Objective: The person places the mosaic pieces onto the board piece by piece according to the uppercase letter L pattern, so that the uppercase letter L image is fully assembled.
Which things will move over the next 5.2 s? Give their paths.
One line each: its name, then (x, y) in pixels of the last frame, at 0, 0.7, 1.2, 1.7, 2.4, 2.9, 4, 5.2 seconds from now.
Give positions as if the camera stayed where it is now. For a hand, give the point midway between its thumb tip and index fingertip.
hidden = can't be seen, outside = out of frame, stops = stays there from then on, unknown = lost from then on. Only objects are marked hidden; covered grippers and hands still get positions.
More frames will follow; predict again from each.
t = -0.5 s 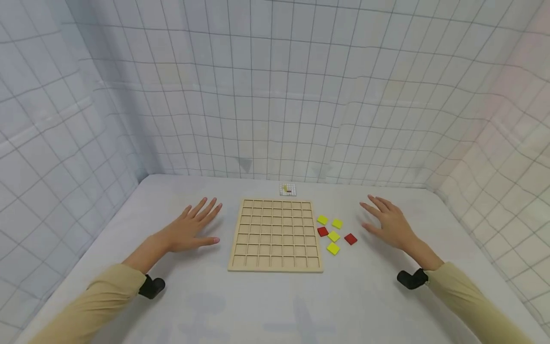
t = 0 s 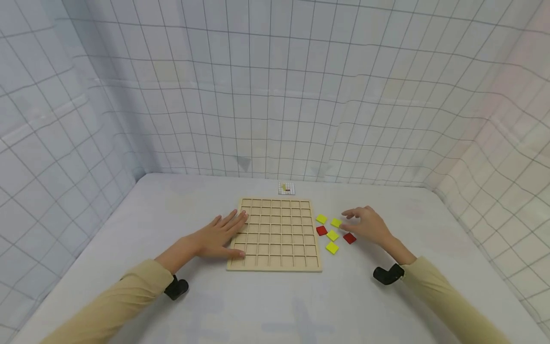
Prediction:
yellow square mosaic tile: (336, 223) (335, 223) (329, 215) (305, 208) (271, 209) (266, 210) stops
right hand: (333, 221) (328, 225) (322, 218) (298, 210) (264, 211) (259, 211) (301, 205) (313, 220)

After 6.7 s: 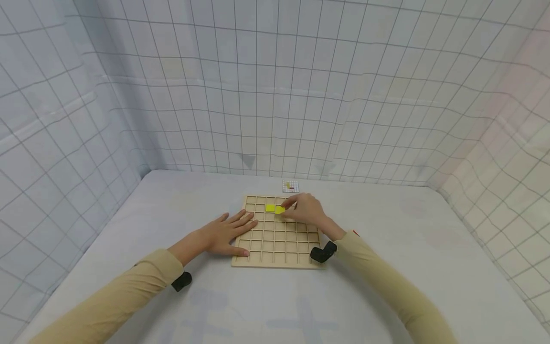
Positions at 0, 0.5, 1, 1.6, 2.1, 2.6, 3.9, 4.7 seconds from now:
yellow square mosaic tile: (280, 209) (270, 215) stops
right hand: (272, 211) (261, 215) (261, 216) (264, 214) (287, 209) (314, 213) (328, 233) (327, 226)

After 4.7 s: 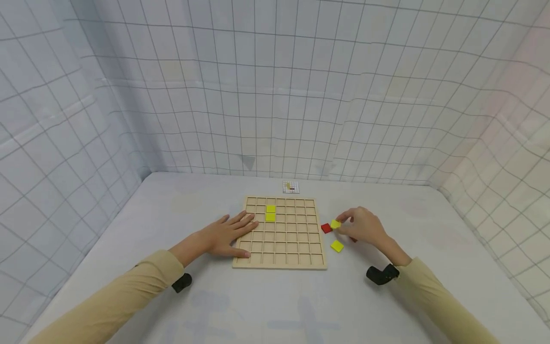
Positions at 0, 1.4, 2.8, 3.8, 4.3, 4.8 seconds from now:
yellow square mosaic tile: (335, 225) (273, 225) stops
right hand: (328, 226) (265, 225) (262, 225) (315, 219) (327, 237) (329, 246)

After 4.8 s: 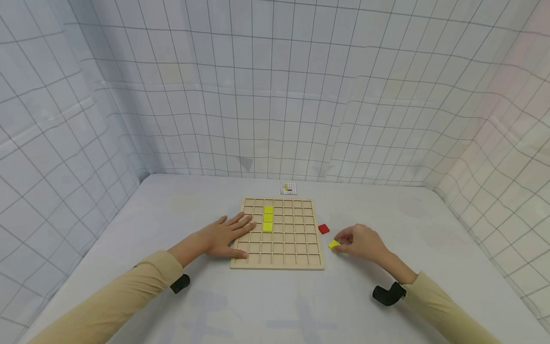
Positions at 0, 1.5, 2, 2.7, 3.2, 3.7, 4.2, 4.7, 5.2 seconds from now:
yellow square mosaic tile: (333, 244) (303, 227) (279, 228) (267, 235) stops
right hand: (326, 246) (295, 230) (271, 230) (259, 236) (259, 236) (258, 237) (265, 231) (296, 220) (315, 222)

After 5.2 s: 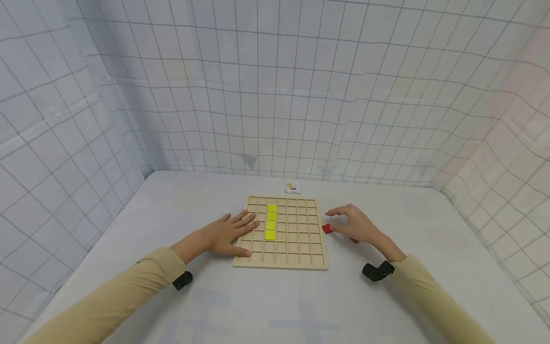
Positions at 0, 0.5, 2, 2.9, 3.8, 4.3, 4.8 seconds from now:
red square mosaic tile: (327, 228) (327, 230) (303, 225) (282, 234) stops
right hand: (319, 221) (320, 228) (296, 227) (274, 235) (277, 233) (308, 224) (340, 230)

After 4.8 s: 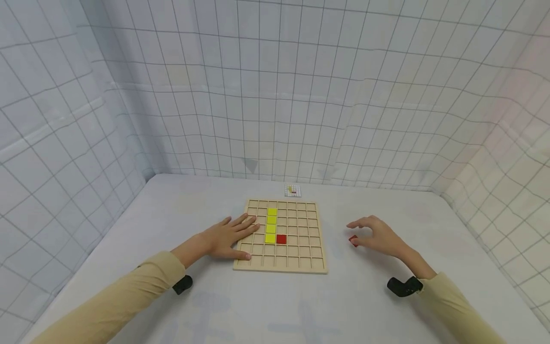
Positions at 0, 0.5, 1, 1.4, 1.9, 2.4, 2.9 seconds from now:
red square mosaic tile: (353, 241) (356, 243) (354, 241) (349, 240) (329, 235) (310, 232) (294, 237)
right hand: (340, 234) (347, 243) (347, 244) (341, 242) (321, 238) (302, 234) (286, 238)

